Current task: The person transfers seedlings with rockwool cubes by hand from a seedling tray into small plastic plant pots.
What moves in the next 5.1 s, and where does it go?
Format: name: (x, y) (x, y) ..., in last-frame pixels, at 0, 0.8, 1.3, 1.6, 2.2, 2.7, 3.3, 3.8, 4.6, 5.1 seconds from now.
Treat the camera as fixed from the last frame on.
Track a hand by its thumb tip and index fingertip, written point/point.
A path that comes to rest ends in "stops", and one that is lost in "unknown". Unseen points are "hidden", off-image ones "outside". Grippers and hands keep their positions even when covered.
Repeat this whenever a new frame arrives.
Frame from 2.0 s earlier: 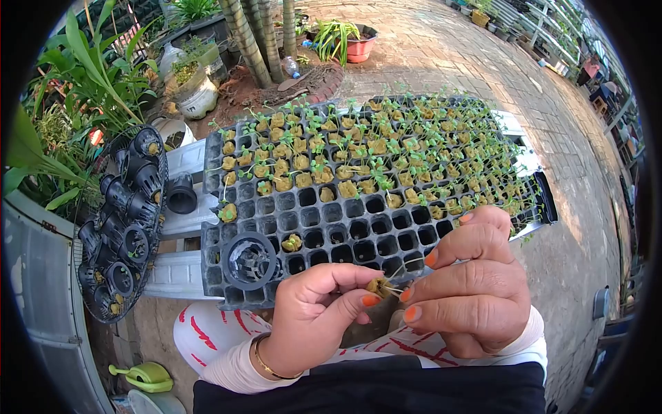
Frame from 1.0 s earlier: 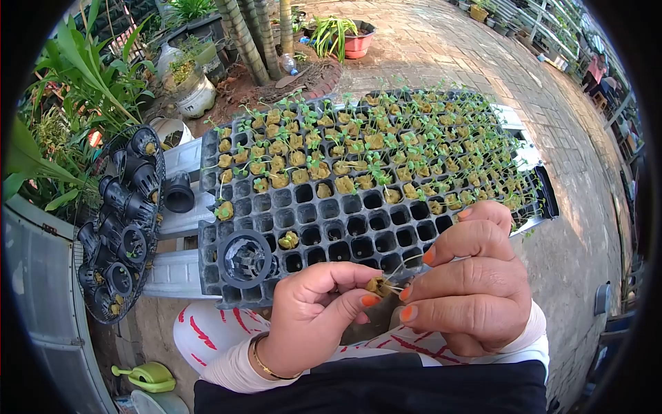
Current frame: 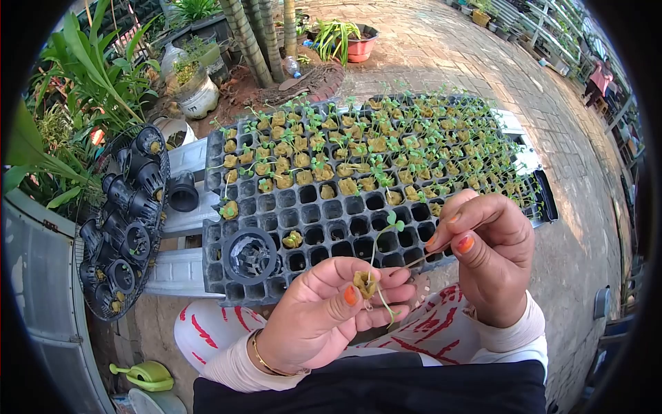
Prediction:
seedling in rockwool cube: (365, 284) (388, 292) (387, 292) (389, 293) stops
thin wooden stick: (414, 263) (408, 293) (407, 291) (407, 292) (408, 293) (409, 293) (412, 291) (407, 292) stops
left hand: (355, 292)/(373, 274) (381, 302)/(385, 276) (383, 303)/(385, 277) (384, 304)/(387, 277) (383, 305)/(386, 279) (383, 306)/(386, 280) (383, 305)/(387, 281) stops
right hand: (459, 241)/(456, 226) (439, 314)/(454, 301) (440, 300)/(452, 300) unknown

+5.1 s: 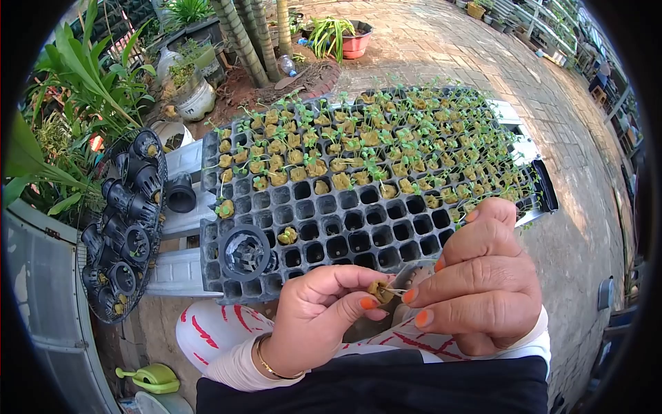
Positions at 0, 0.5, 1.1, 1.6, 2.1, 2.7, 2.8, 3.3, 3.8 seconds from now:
seedling in rockwool cube: (381, 292) (381, 294) (398, 334) (377, 359) (304, 347) (325, 325) (317, 317) (328, 315) (347, 319)
thin wooden stick: (397, 291) (425, 269) hidden hidden hidden hidden hidden hidden hidden
left hand: (372, 299)/(382, 279) (373, 303)/(379, 279) (379, 338)/(397, 321) (364, 362)/(380, 346) (288, 360)/(304, 326) (310, 338)/(332, 304) (303, 331)/(328, 294) (309, 326)/(326, 293) (334, 328)/(351, 296)
right hand: (428, 309)/(435, 323) (481, 284)/(480, 282) (407, 316)/(394, 312) (418, 319)/(420, 312) (409, 349)/(398, 344) (371, 336)/(362, 305) (368, 326)/(355, 290) (344, 334)/(324, 292) (357, 346)/(336, 315)

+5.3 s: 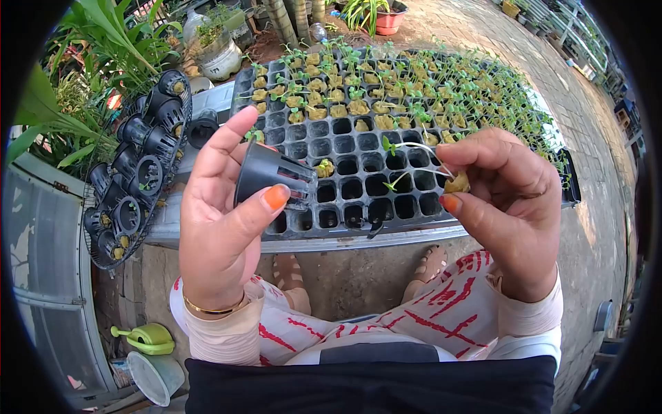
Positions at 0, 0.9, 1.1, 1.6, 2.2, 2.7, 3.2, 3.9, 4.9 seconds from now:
seedling in rockwool cube: (456, 183) (430, 219) (422, 225) (428, 229) (431, 235) (418, 229) (425, 226) (406, 190) (394, 181)
thin wooden stick: hidden (520, 253) (508, 263) (501, 267) (491, 277) (474, 279) (479, 263) hidden (487, 192)
black plastic net pot: (274, 180) (311, 196) (305, 196) (301, 189) (304, 191) (310, 191) (321, 194) (337, 186) (342, 179)
left hand: (284, 191)/(254, 118) (249, 180)/(320, 149) (242, 180)/(314, 146) (238, 179)/(301, 140) (253, 191)/(299, 135) (290, 196)/(303, 136) (305, 200)/(314, 139) (313, 188)/(332, 136) (326, 182)/(333, 131)
right hand: (452, 208)/(447, 162) (420, 244)/(418, 196) (416, 243)/(407, 197) (426, 239)/(412, 207) (437, 235)/(417, 211) (436, 232)/(408, 207) (430, 228)/(403, 195) (417, 206)/(404, 173) (411, 197)/(406, 172)

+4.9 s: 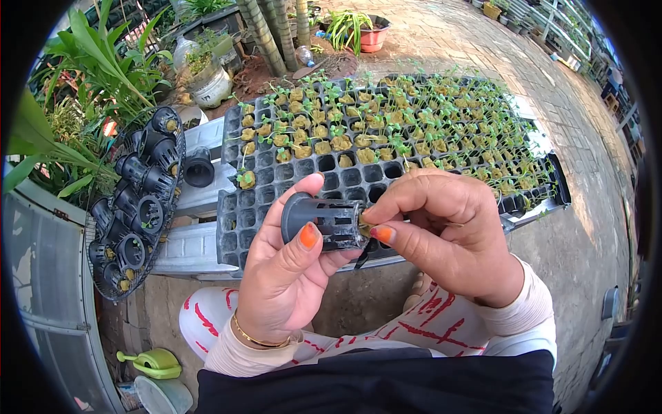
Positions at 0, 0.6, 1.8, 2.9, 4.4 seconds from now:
seedling in rockwool cube: (367, 225) (370, 226) (368, 228) (418, 125) (377, 161)
thin wooden stick: (455, 227) (458, 240) (448, 240) hidden (590, 196)
black plastic net pot: (323, 224) (308, 226) (288, 235) (281, 221) (281, 221)
left hand: (306, 231)/(314, 178) (284, 228)/(301, 181) (306, 270)/(262, 179) (289, 260)/(256, 154) (398, 175)/(361, 149)
right hand: (384, 236)/(378, 216) (387, 237)/(371, 220) (385, 241)/(368, 221) (423, 139)/(423, 108) (635, 205)/(614, 185)

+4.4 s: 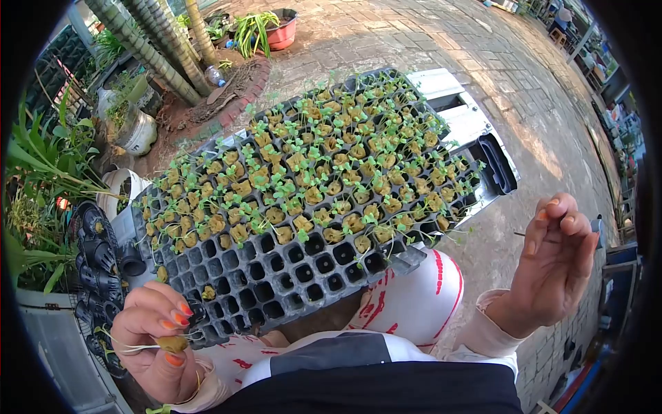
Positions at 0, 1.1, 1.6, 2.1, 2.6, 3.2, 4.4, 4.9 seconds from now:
seedling in rockwool cube: (173, 343) (87, 296) (99, 255) (101, 253) (102, 253) (102, 251) (263, 362) (273, 342)
thin wooden stick: (522, 235) hidden (109, 189) (128, 202) (138, 224) (126, 184) (251, 324) (255, 312)
bare rockwool cube: hidden (157, 222) (157, 222) (157, 222) (157, 224) (147, 209) (258, 313) (264, 305)
left hand: (179, 361)/(168, 324) (91, 308)/(83, 289) (103, 264)/(96, 252) (102, 260)/(100, 248) (103, 260)/(101, 248) (105, 259)/(100, 248) (260, 367)/(257, 356) (269, 346)/(268, 337)
right hand: (600, 243)/(564, 225) (104, 318)/(95, 287) (111, 198)/(108, 198) (130, 211)/(127, 212) (141, 214)/(136, 218) (127, 197)/(127, 195) (269, 320)/(253, 316) (273, 306)/(258, 305)

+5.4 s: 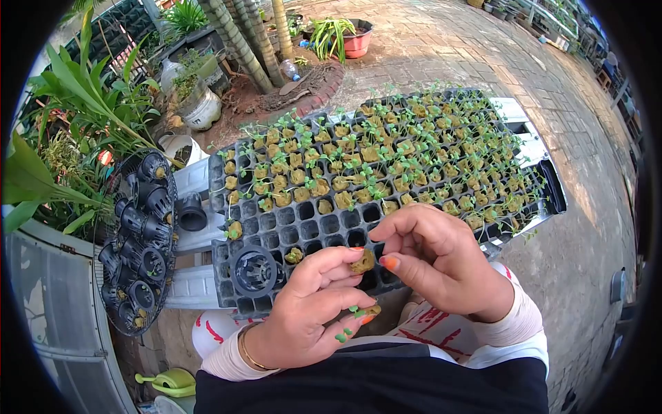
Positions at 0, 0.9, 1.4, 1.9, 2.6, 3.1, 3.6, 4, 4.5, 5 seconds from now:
seedling in rockwool cube: (370, 309) (370, 313) (370, 311) (365, 308) (363, 305) (363, 310) (362, 305) (362, 309) (361, 318) (368, 326)
bare rockwool cube: (362, 262) (369, 258) (367, 262) (368, 263) (364, 273) (352, 278) (352, 278) (352, 279) (352, 283) (370, 299)
left hand: (362, 314)/(368, 298) (359, 317)/(366, 303) (357, 314)/(369, 303) (353, 312)/(362, 299) (355, 313)/(359, 297) (354, 318)/(358, 302) (354, 316)/(355, 301) (351, 317)/(353, 301) (351, 329)/(355, 309) (358, 334)/(361, 317)
right hand: (392, 261)/(383, 238) (384, 261)/(376, 243) (383, 261)/(374, 218) (382, 259)/(374, 217) (387, 263)/(370, 231) (382, 266)/(370, 256) (369, 287)/(360, 274) (379, 281)/(375, 273) (388, 304)/(380, 285) (386, 305)/(362, 271)

